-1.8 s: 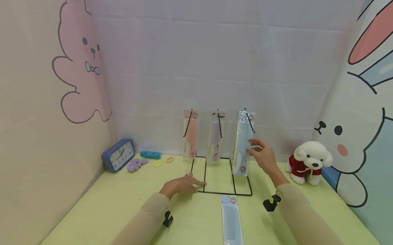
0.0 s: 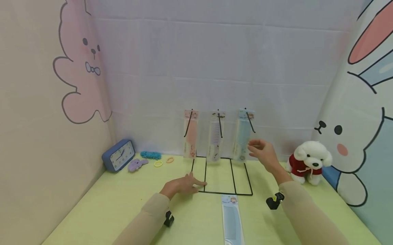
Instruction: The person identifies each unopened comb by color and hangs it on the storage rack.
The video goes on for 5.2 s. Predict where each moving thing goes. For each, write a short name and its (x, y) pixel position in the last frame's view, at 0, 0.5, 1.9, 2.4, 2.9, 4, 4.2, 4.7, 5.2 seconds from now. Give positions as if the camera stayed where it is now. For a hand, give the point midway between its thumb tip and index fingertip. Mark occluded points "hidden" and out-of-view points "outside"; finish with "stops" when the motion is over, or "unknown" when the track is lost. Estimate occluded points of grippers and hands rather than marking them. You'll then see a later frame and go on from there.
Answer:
blue comb in clear packaging: (232, 223) (232, 223) (233, 222) (237, 222) (236, 221) (249, 180) (253, 176) (248, 165) (243, 144)
right hand: (248, 145) (241, 159) (232, 217) (239, 215) (238, 224) (252, 176) (255, 171) (251, 156) (247, 140)

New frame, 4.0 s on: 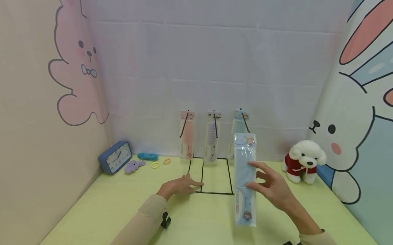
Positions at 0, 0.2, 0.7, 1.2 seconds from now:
blue comb in clear packaging: (245, 180) (248, 176) (243, 164) (239, 144)
right hand: (247, 175) (250, 170) (247, 155) (243, 140)

